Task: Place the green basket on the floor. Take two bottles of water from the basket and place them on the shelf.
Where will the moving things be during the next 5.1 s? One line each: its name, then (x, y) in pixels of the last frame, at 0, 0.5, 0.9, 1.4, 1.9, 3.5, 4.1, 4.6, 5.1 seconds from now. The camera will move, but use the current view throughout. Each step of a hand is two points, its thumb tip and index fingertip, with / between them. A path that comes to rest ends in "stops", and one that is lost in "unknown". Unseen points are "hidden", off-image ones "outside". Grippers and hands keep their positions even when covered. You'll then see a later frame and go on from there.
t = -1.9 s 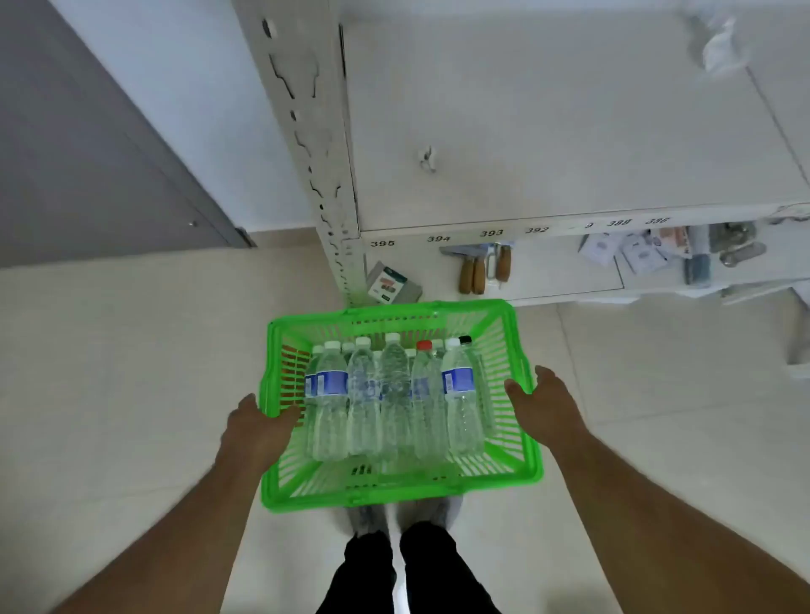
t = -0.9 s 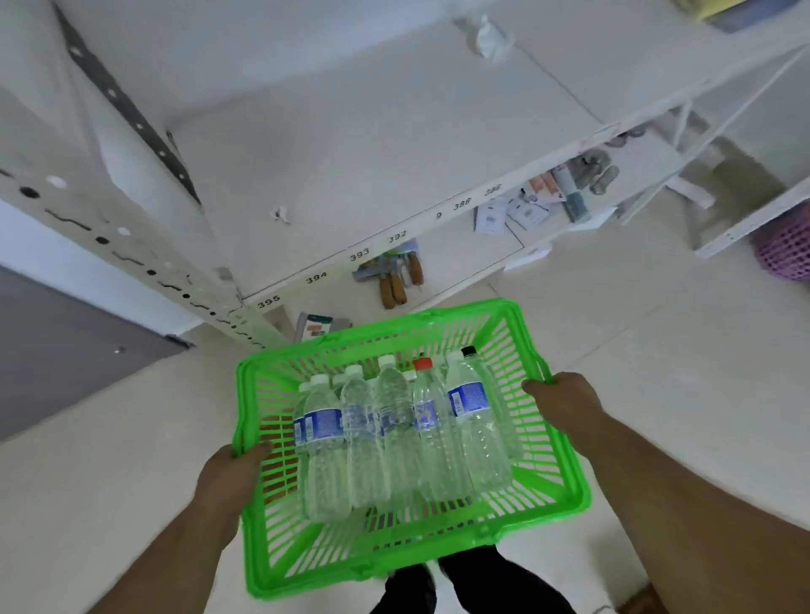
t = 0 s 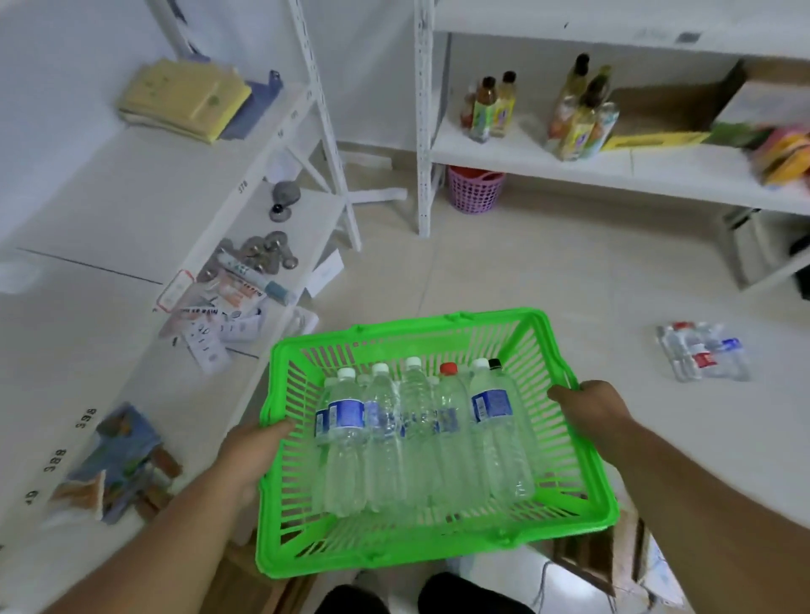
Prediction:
green plastic basket: (430, 441) (472, 300) (478, 234) (491, 205) (482, 230) (475, 231) stops
blue-label water bottle with white cap: (347, 442) (347, 442) (347, 442) (347, 442) (347, 442) (444, 239) (442, 234) (462, 140) outside
clear unlabeled water bottle with white cap: (383, 438) (383, 438) (383, 438) (383, 438) (383, 438) (456, 244) (455, 238) (485, 137) outside
left hand: (295, 426)/(293, 435) (378, 275)/(372, 285) (398, 214)/(393, 220) (424, 194)/(416, 199) (432, 219)/(426, 221) (450, 253)/(431, 255) (445, 250)/(432, 250) (461, 173)/(458, 166) (504, 18)/(497, 7)
right hand: (547, 392)/(562, 411) (581, 299)/(591, 313) (569, 245)/(576, 256) (560, 218)/(566, 222) (538, 242)/(541, 246) (457, 247)/(458, 248) (451, 233)/(459, 244) (484, 138)/(496, 145) outside

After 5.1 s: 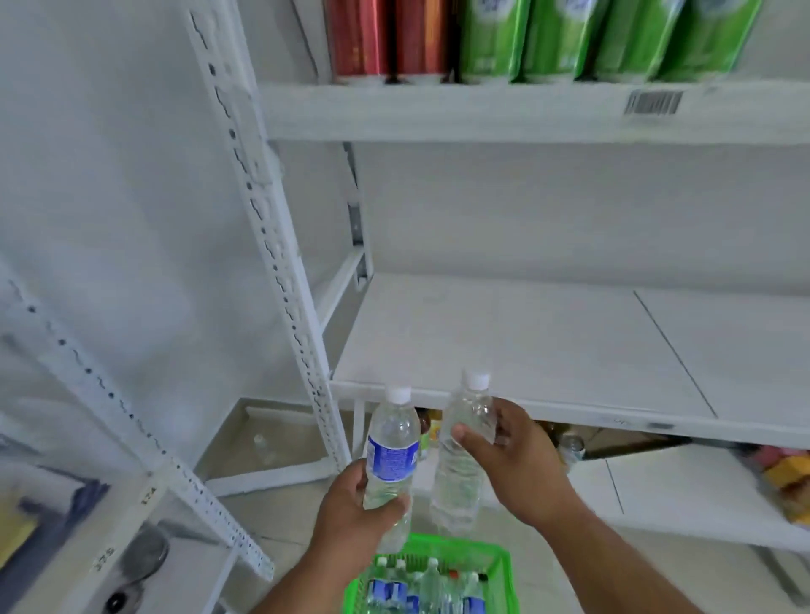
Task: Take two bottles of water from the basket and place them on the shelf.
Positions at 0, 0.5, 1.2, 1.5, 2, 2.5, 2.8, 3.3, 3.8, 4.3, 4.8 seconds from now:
blue-label water bottle with white cap: (391, 468) (414, 392) (381, 305) (386, 283) (391, 254) stops
clear unlabeled water bottle with white cap: (463, 452) (498, 377) (435, 296) (436, 278) (427, 254) stops
left hand: (407, 510)/(395, 474) (437, 436)/(423, 404) (390, 322)/(374, 308) (395, 303)/(387, 294) (400, 272)/(391, 268) (398, 262)/(390, 257) (400, 263)/(390, 254) (399, 269)/(381, 256) (399, 295)/(385, 268) (394, 339)/(389, 304) (432, 523)/(416, 480)
right hand: (457, 431)/(468, 417) (499, 349)/(516, 326) (422, 270)/(442, 266) (422, 256)/(444, 249) (416, 237)/(435, 228) (412, 235)/(430, 229) (412, 235)/(430, 229) (418, 239)/(434, 227) (420, 272)/(435, 259) (414, 347)/(428, 313) (466, 512)/(475, 470)

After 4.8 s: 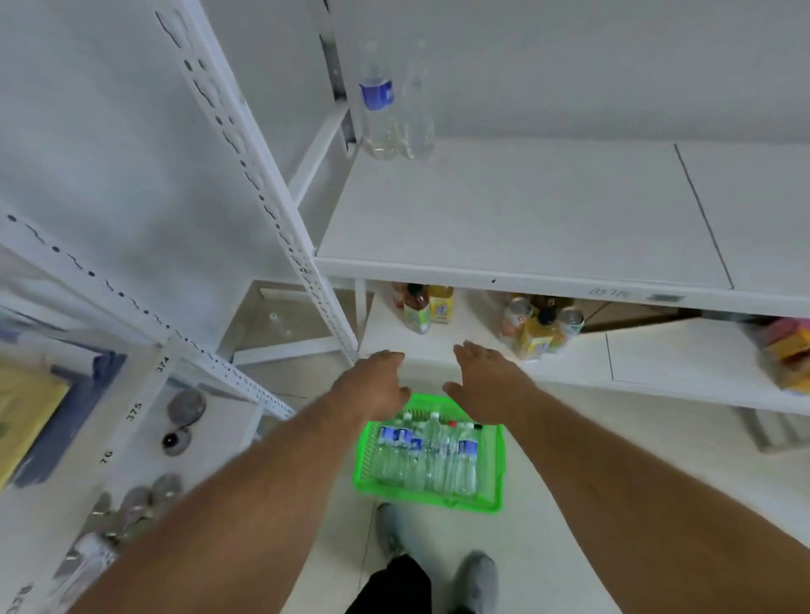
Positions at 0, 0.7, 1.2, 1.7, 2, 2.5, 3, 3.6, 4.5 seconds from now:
clear ribbed water bottle with white cap: (432, 449) (432, 449) (432, 449) (429, 449) (428, 455) (422, 455) (411, 439) (385, 368) (359, 203)
clear water bottle with red cap: (449, 457) (449, 457) (449, 457) (445, 455) (445, 456) (441, 460) (436, 440) (436, 365) (434, 189)
left hand: (411, 389)/(401, 352) (410, 431)/(398, 419) (430, 449)/(414, 442) (434, 463)/(417, 459) (436, 466)/(416, 459) (431, 465)/(413, 464) (418, 457)/(411, 451) (396, 403)/(389, 381) (380, 244)/(360, 215)
right hand: (443, 379)/(458, 343) (451, 426)/(466, 422) (446, 441)/(452, 447) (445, 445)/(453, 445) (444, 443)/(453, 440) (433, 445)/(450, 444) (431, 428)/(441, 432) (425, 348)/(442, 337) (413, 154)/(443, 141)

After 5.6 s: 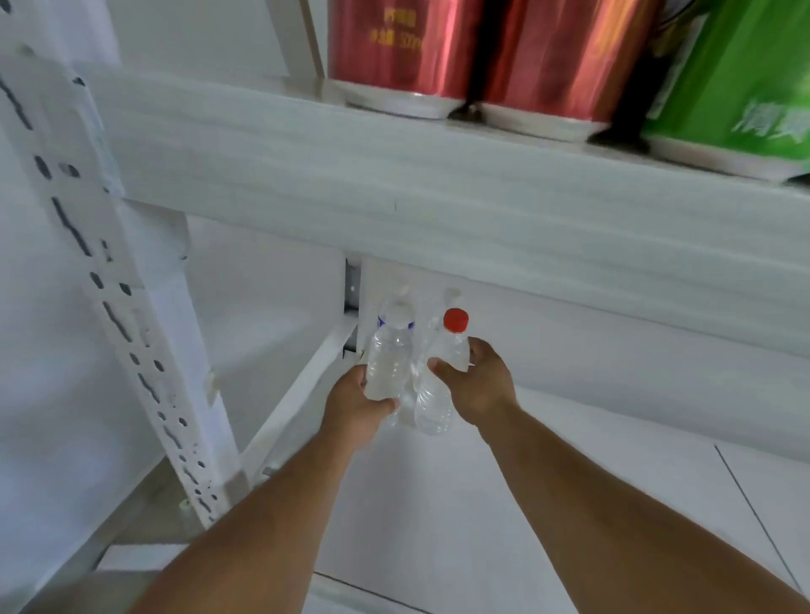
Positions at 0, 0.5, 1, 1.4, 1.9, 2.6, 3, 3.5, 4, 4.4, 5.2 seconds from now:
left hand: (399, 402)/(388, 379) (398, 394)/(389, 372) (398, 400)/(375, 367) (384, 459)/(365, 402) (368, 580)/(367, 484) outside outside outside outside outside outside
right hand: (432, 357)/(454, 343) (427, 356)/(447, 339) (426, 366)/(449, 350) (427, 418)/(451, 400) (403, 596)/(445, 514) outside outside outside outside outside outside

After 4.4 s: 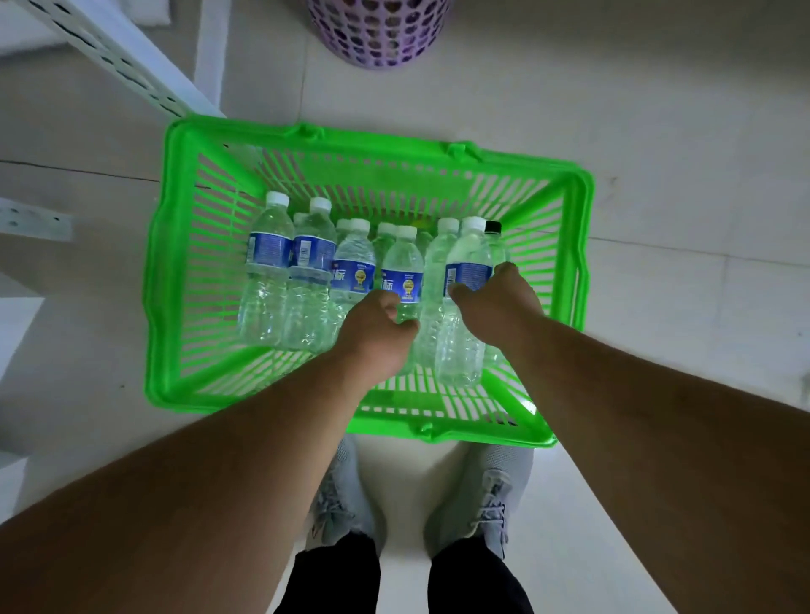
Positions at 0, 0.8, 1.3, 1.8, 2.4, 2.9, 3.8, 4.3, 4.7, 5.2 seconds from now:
water bottle with blue lettered label: (399, 299) (401, 300) (401, 301) (402, 301) (370, 281) hidden hidden hidden hidden hidden
blue-label water bottle with white cap: (464, 301) (466, 304) (455, 315) (461, 307) (475, 254) hidden hidden hidden hidden hidden
left hand: (414, 319)/(396, 296) (420, 320)/(377, 314) (407, 336)/(387, 329) (420, 320)/(389, 324) (391, 315)/(356, 320) unknown
right hand: (452, 282)/(487, 280) (446, 267)/(477, 282) (436, 279)/(465, 283) (437, 267)/(467, 281) (449, 209)/(479, 210) unknown

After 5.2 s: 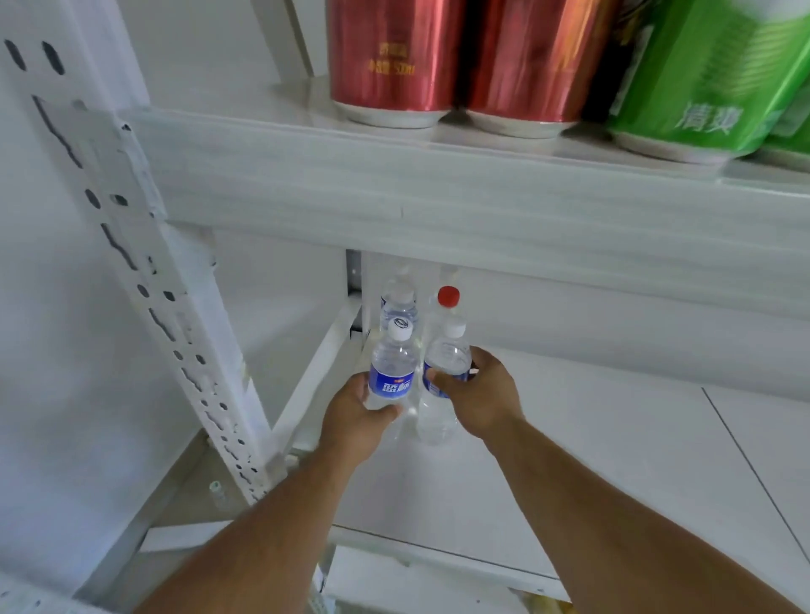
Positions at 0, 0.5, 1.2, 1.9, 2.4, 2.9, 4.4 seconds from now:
left hand: (401, 408)/(382, 379) (406, 393)/(388, 364) (401, 404)/(380, 372) (396, 496)/(381, 435) outside outside outside
right hand: (430, 374)/(443, 364) (428, 372)/(438, 357) (431, 376)/(448, 353) (433, 492)/(479, 450) outside outside outside

